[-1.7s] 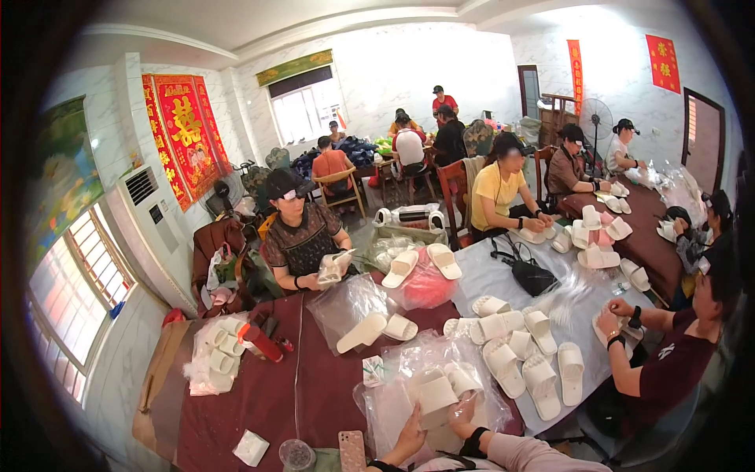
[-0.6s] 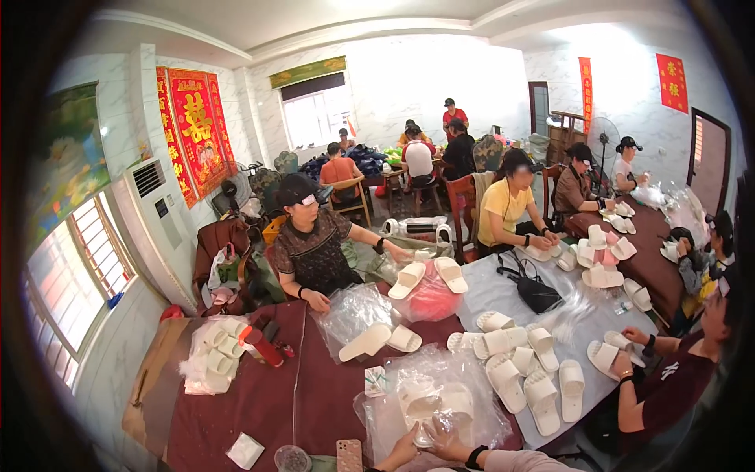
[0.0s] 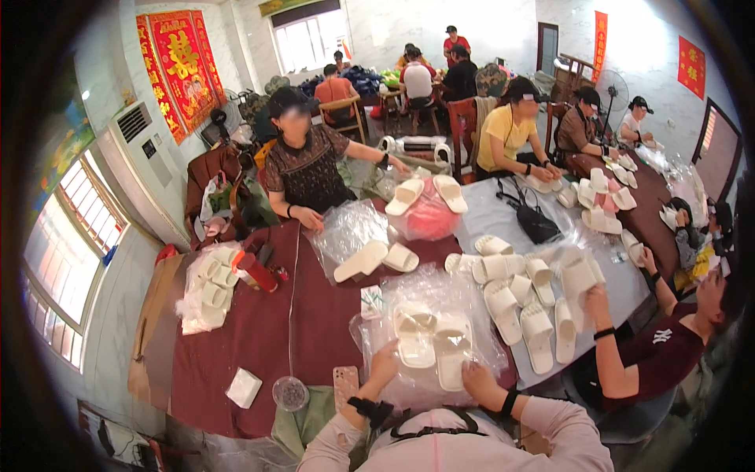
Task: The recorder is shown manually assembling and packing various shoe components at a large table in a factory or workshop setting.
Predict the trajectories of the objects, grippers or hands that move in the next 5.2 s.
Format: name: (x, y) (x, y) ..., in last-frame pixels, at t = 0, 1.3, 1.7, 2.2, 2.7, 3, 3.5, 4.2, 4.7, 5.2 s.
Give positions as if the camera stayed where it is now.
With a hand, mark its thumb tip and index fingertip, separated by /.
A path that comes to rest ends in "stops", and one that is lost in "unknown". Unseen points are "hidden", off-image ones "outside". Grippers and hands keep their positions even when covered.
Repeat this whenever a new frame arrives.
pair of white slippers: (433, 342) (428, 385) (411, 416) (358, 450) outside (313, 469) hidden hidden hidden hidden
clear plastic bag: (432, 348) (437, 390) (423, 417) (380, 444) outside (319, 469) hidden hidden hidden hidden
green woven sack: (302, 427) (302, 427) (302, 427) (323, 471) (319, 440) (319, 435) (318, 450) (320, 457) (308, 463) (323, 459)
left hand: (394, 358)/(398, 340) (473, 408)/(495, 387) (475, 431)/(485, 411) (332, 468)/(308, 470) outside outside outside outside outside outside
right hand: (466, 387)/(461, 365) (482, 406)/(465, 365) (465, 413)/(442, 401) (415, 430)/(398, 423) (352, 464)/(334, 464) (334, 467)/(312, 459) (355, 458)/(345, 453) (406, 452)/(402, 447) (426, 418)/(425, 420) (419, 439)/(402, 421)

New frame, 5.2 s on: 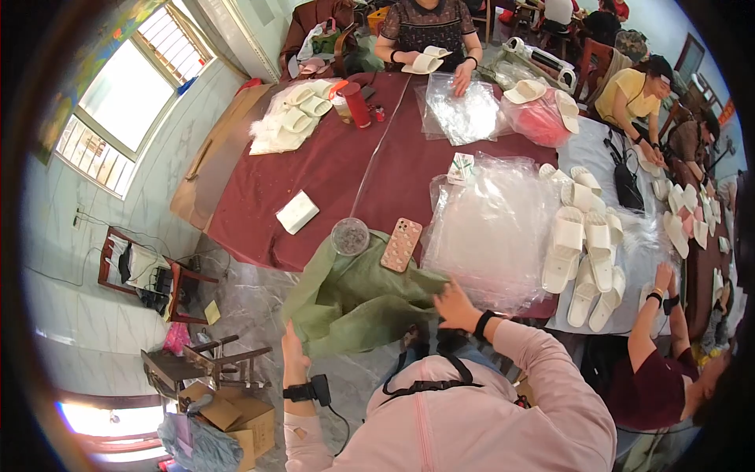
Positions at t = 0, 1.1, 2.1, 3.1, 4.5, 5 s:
green woven sack: (356, 301) (378, 305) (364, 289) stops
pair of white slippers: (564, 249) (564, 249) (564, 249) (564, 249) (569, 245) (537, 274)
left hand: (288, 318)/(303, 319) (322, 297)/(317, 290) (499, 332)/(496, 336) (353, 357)/(349, 358) (472, 284)/(477, 264) (464, 279)/(471, 264)
right hand: (442, 325)/(436, 299) (423, 355)/(419, 346) (519, 361)/(519, 352) (557, 263)/(556, 255) (571, 246)/(572, 241) (549, 276)/(545, 268)

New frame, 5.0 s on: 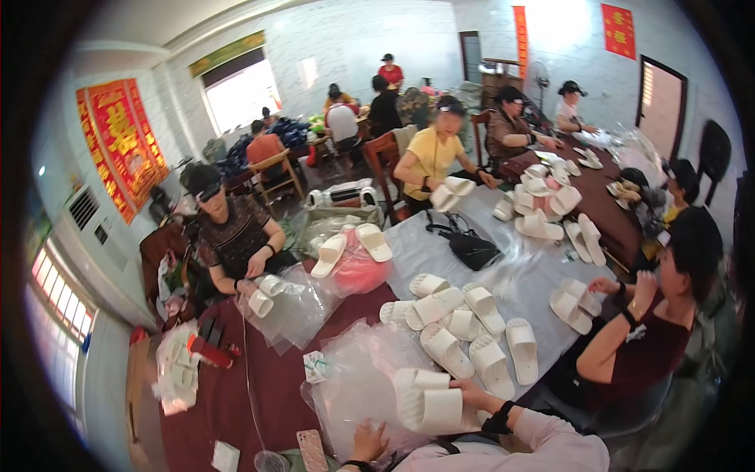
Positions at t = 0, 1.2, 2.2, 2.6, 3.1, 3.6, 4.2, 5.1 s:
pair of white slippers: (434, 404) (425, 409) (425, 378) (404, 380) (393, 387) (381, 392) (381, 393) (339, 443)
clear plastic bag: (372, 389) (366, 386) (364, 390) (379, 387) (379, 389) (369, 397) (375, 397) (340, 423)
left hand: (388, 438)/(385, 424) (370, 385)/(370, 375) (403, 397)/(401, 380) (407, 404)/(409, 385) (373, 415)/(354, 397) (377, 413)/(360, 406) (372, 417)/(353, 408) (294, 435)/(304, 426)
right hand: (446, 396)/(439, 392) (435, 399)/(429, 397) (426, 395)/(418, 387) (416, 388)/(414, 380) (395, 392)/(399, 384) (388, 394)/(392, 384) (397, 407)/(395, 385) (391, 376)/(392, 354)

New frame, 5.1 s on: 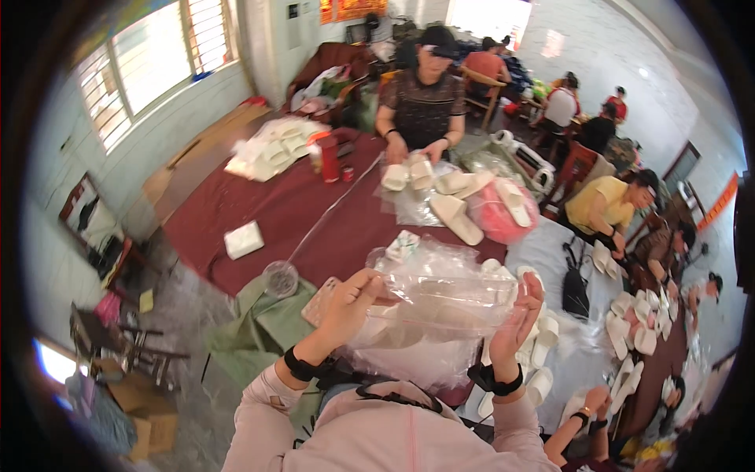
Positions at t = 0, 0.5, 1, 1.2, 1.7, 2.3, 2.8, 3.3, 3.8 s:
green woven sack: (262, 336) (262, 336) (276, 338) (285, 339) (260, 342) (270, 336) (276, 341) (287, 324) (287, 324)
pair of white slippers: (407, 321) (269, 347) (333, 333) (341, 343) (283, 359) (263, 367) hidden hidden hidden
clear plastic bag: (439, 307) (290, 351) (340, 343) (349, 354) (289, 364) (267, 370) hidden hidden hidden
left hand: (378, 279)/(392, 280) (310, 372)/(320, 361) (273, 359)/(269, 344) (290, 365)/(289, 352) (294, 393)/(297, 391) (289, 415)/(291, 411) (290, 403)/(295, 399) (293, 387)/(299, 386) (364, 358)/(377, 345)
right hand: (505, 310)/(520, 295) (351, 354)/(340, 338) (377, 365)/(376, 353) (389, 385)/(391, 371) (329, 380)/(325, 366) (285, 375)/(286, 357) (311, 399)/(317, 386) (376, 405)/(384, 397) (489, 361)/(505, 360)

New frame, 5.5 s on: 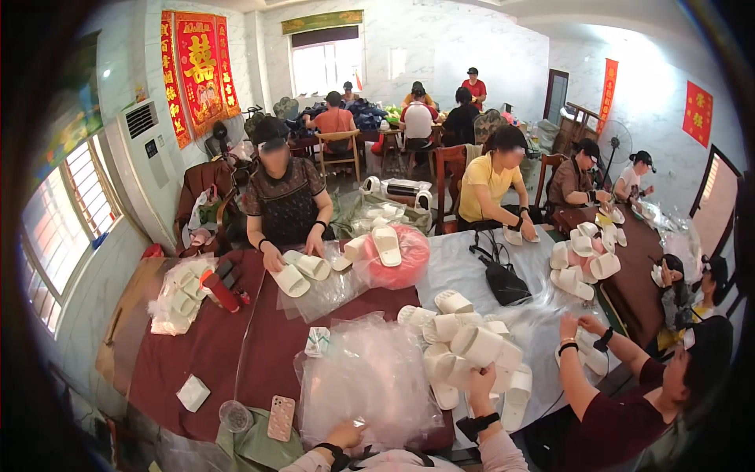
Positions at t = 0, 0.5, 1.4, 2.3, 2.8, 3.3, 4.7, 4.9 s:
pair of white slippers: (478, 352) (414, 379) (409, 391) (401, 429) (394, 423) (397, 420) (400, 372) (400, 369)
clear plastic bag: (366, 383) (366, 383) (355, 379) (371, 372) (366, 366) (365, 361) (372, 372) (372, 373)
left hand: (360, 435)/(368, 424) (364, 429)/(372, 418) (350, 437)/(361, 419) (370, 406)/(371, 385) (360, 400)/(367, 385) (358, 381)/(360, 368) (406, 417)/(423, 405) (405, 421)/(422, 409)
right hand: (472, 369)/(480, 358) (408, 389)/(419, 380) (406, 396)/(409, 396) (407, 422)/(398, 418) (401, 419)/(397, 415) (406, 415)/(397, 408) (403, 394)/(407, 383) (401, 403)/(405, 392)

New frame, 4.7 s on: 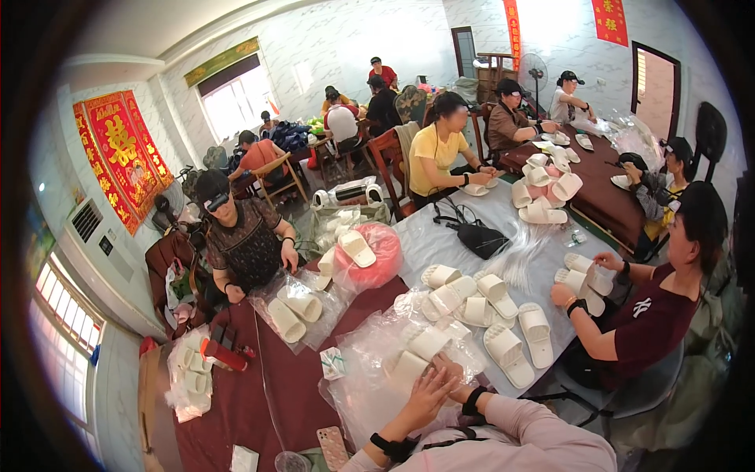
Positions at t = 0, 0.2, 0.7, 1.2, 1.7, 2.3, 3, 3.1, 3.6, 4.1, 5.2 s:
green woven sack: (314, 461) (314, 461) (314, 461) (314, 461) (314, 461) (314, 461) (314, 461) (314, 461) outside outside outside
pair of white slippers: (420, 358) (419, 355) (402, 372) (417, 372) (426, 368) (430, 389) (436, 389) (427, 393) (383, 451) outside outside
clear plastic bag: (395, 368) (395, 369) (392, 373) (405, 371) (429, 368) (421, 373) (430, 387) (432, 382) (390, 438) outside outside
left hand: (446, 396)/(456, 378) (447, 399)/(456, 381) (419, 385)/(427, 369) (392, 359)/(404, 358) (395, 363)/(400, 359) (433, 379)/(441, 374) (458, 416)/(458, 394) (444, 426)/(440, 405) outside outside outside
right hand: (433, 376)/(431, 365) (435, 386)/(433, 374) (416, 391)/(410, 375) (454, 387)/(459, 356) (469, 333)/(463, 335) (434, 395)/(431, 354) (447, 369)/(439, 357) (451, 355)/(445, 349) (409, 392)/(401, 383) (336, 459)/(327, 457) outside

